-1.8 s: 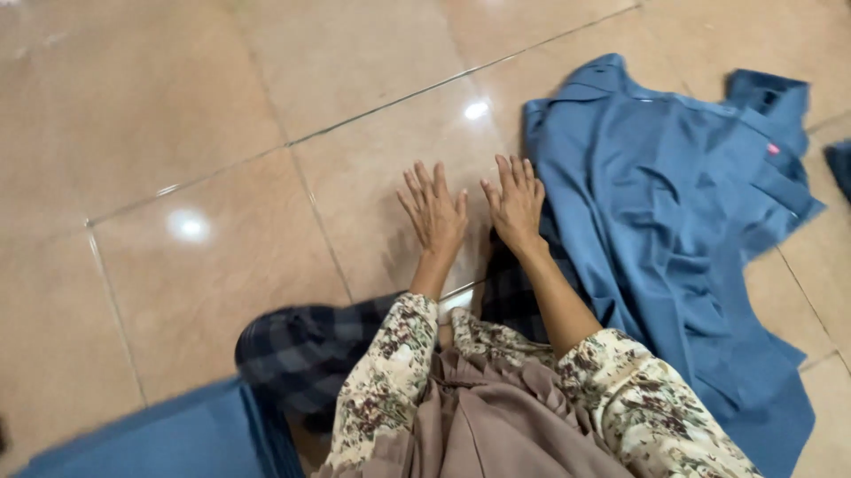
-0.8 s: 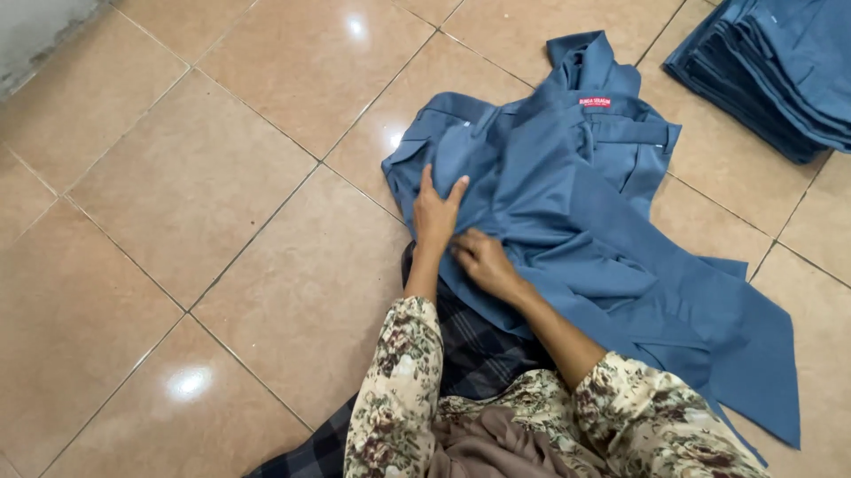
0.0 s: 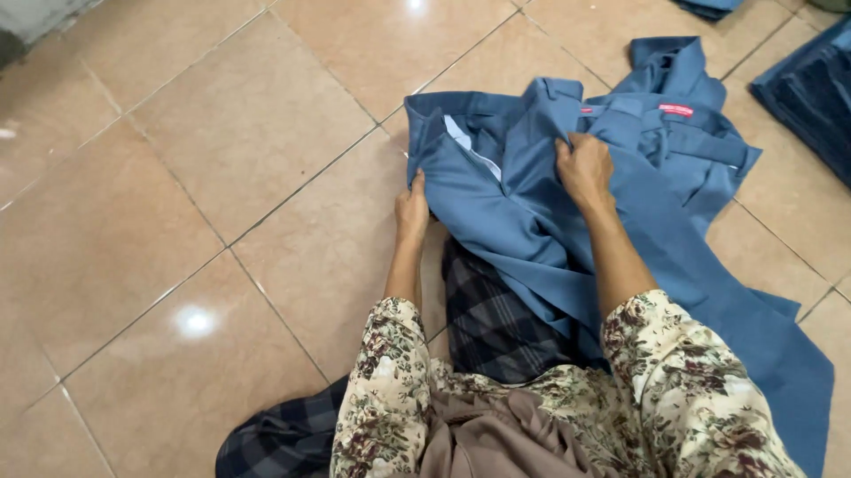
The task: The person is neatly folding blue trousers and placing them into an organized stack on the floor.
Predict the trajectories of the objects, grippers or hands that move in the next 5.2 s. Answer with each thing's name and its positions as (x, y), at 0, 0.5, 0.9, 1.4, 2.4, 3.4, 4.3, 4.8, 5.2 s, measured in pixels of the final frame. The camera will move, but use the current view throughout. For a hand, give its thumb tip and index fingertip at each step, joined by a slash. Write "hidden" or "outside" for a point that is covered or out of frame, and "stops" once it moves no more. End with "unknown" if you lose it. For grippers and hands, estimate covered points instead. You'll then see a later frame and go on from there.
blue trousers: (598, 239) (525, 244) (509, 244) (452, 247) (349, 302) (344, 263) (283, 280) (281, 287) (281, 289)
left hand: (425, 171)/(425, 182) (341, 210)/(358, 220) (331, 215)/(338, 225) (262, 286)/(277, 297) (203, 354)/(237, 364) (216, 336)/(226, 349) (190, 400)/(225, 393) (257, 326)/(286, 327) (232, 336)/(249, 329)
right hand: (558, 141)/(562, 138) (386, 239)/(379, 218) (401, 281)/(397, 239) (378, 294)/(361, 276) (240, 368)/(231, 372) (367, 308)/(348, 294) (288, 315)/(275, 313) (328, 317)/(300, 308) (427, 255)/(416, 243)

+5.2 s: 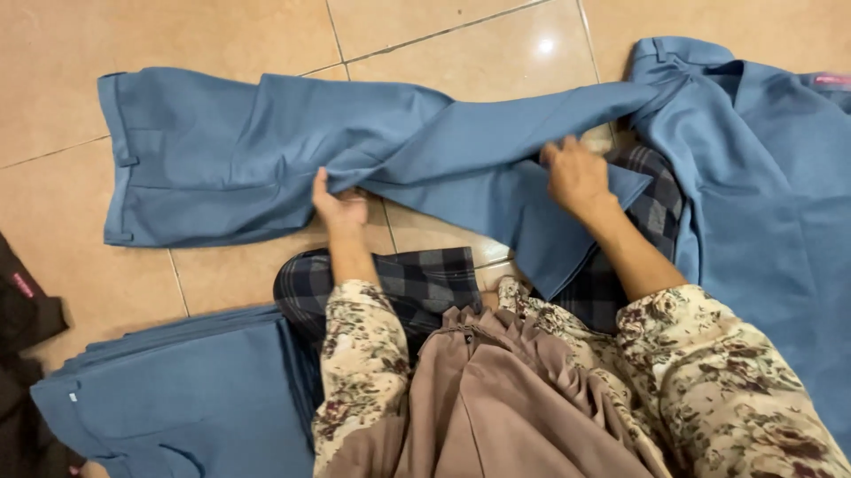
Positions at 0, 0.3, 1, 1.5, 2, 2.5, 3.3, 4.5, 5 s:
blue trousers: (379, 139) (353, 152) (330, 149) (324, 149) (331, 152) (333, 156) (342, 159) (336, 173) (336, 173)
left hand: (318, 165)/(331, 166) (239, 177)/(253, 172) (269, 209)/(258, 204) (314, 197)/(314, 185) (333, 218)/(339, 205) (322, 217)/(330, 211) (338, 96)/(335, 92) (448, 146)/(439, 117) (433, 140)/(429, 110)
right hand: (552, 174)/(548, 156) (522, 180)/(506, 165) (499, 59)/(503, 30) (503, 67)/(505, 55) (540, 126)/(534, 115) (535, 128)/(542, 102) (530, 148)/(531, 130) (457, 142)/(456, 115) (453, 131)/(449, 103)

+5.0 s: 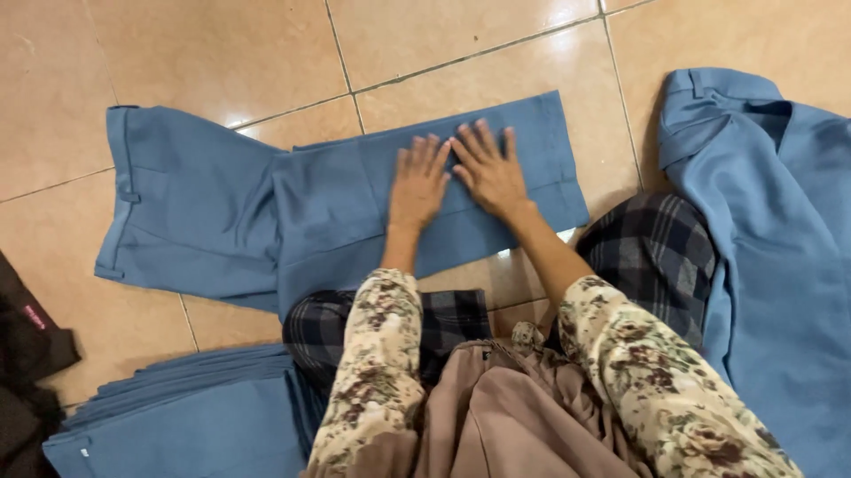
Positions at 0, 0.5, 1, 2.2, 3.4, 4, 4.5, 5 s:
blue trousers: (339, 210) (339, 210) (339, 210) (334, 211) (424, 189) (374, 186) (368, 188) (367, 190)
left hand: (439, 170)/(435, 139) (397, 166)/(380, 138) (400, 198)/(373, 175) (408, 228)/(385, 210) (475, 184)/(475, 173) (362, 223)/(380, 217) (372, 200)/(361, 185) (377, 219)/(356, 199)
right hand: (460, 163)/(456, 134) (478, 157)/(483, 125) (513, 167)/(523, 138) (537, 164)/(563, 147) (587, 154)/(601, 108) (407, 201)/(424, 145) (517, 166)/(531, 140) (541, 155)/(558, 127)

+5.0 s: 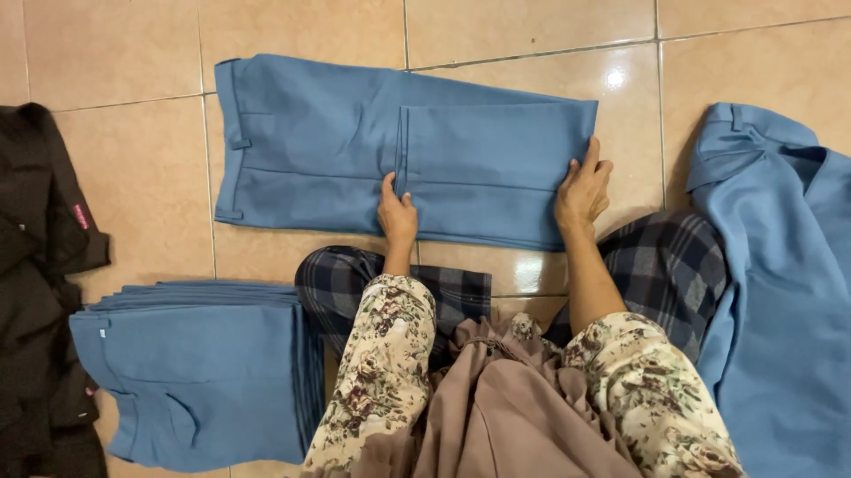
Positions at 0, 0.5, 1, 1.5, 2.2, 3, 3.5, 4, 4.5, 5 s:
blue trousers: (406, 159) (409, 161) (409, 161) (409, 161) (409, 161) (415, 155) (492, 156) (509, 164) (489, 168) (489, 168)
left hand: (406, 196)/(392, 173) (481, 185)/(475, 159) (471, 167)/(461, 138) (462, 154)/(446, 126) (491, 186)/(480, 155) (450, 206)/(430, 177) (516, 207)/(502, 182) (557, 192)/(549, 183) (415, 157)/(412, 169) (396, 193)/(387, 184)
right hand: (574, 162)/(595, 137) (528, 170)/(533, 144) (542, 155)/(562, 129) (558, 135)/(583, 111) (512, 179)/(522, 150) (583, 182)/(609, 163) (661, 158)/(665, 137) (577, 178)/(587, 140) (483, 196)/(487, 167) (541, 190)/(542, 174)

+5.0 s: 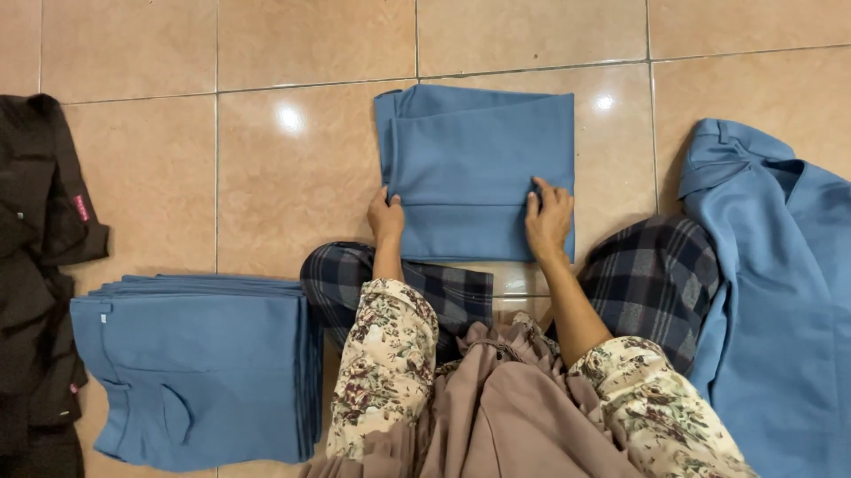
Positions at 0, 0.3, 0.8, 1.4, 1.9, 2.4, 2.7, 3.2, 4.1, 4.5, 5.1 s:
blue trousers: (477, 173) (477, 173) (477, 173) (477, 173) (477, 173) (477, 173) (477, 173) (477, 173) (494, 177) (439, 190) (469, 153)
left hand: (394, 196)/(386, 187) (393, 199)/(376, 187) (446, 196)/(438, 164) (445, 198)/(425, 175) (445, 197)/(427, 172) (445, 197)/(429, 172) (446, 193)/(430, 168) (443, 198)/(426, 173) (429, 202)/(405, 200) (388, 194)/(370, 206) (457, 163)/(452, 157)
right hand: (534, 194)/(536, 179) (538, 192)/(545, 173) (526, 191)/(533, 167) (550, 162)/(572, 140) (510, 147)/(518, 118) (477, 156)/(481, 125) (549, 108)/(563, 82) (558, 192)/(569, 168) (501, 275)/(522, 211) (492, 268)/(488, 220) (518, 216)/(527, 206)

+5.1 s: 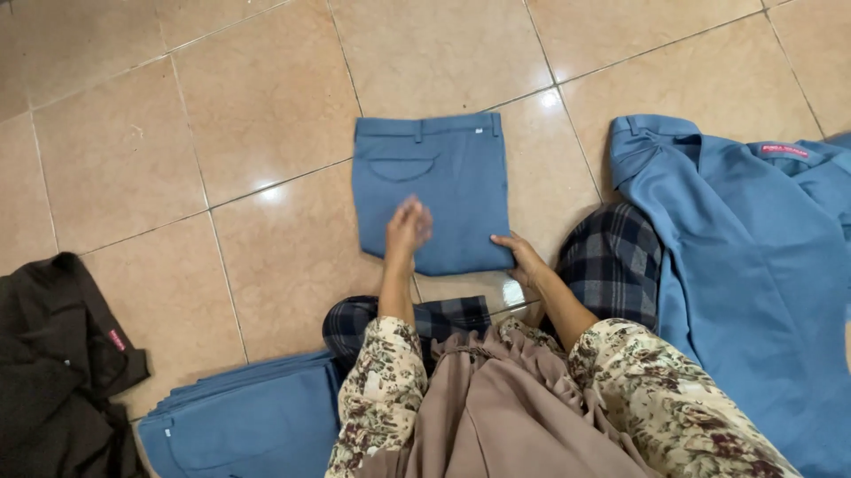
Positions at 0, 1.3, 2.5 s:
blue trousers: (431, 193) (449, 199) (446, 198)
left hand: (420, 207)/(416, 203) (480, 253)/(470, 224) (394, 222)/(366, 214)
right hand: (486, 234)/(493, 222) (479, 218)/(483, 193) (504, 180)/(506, 157)

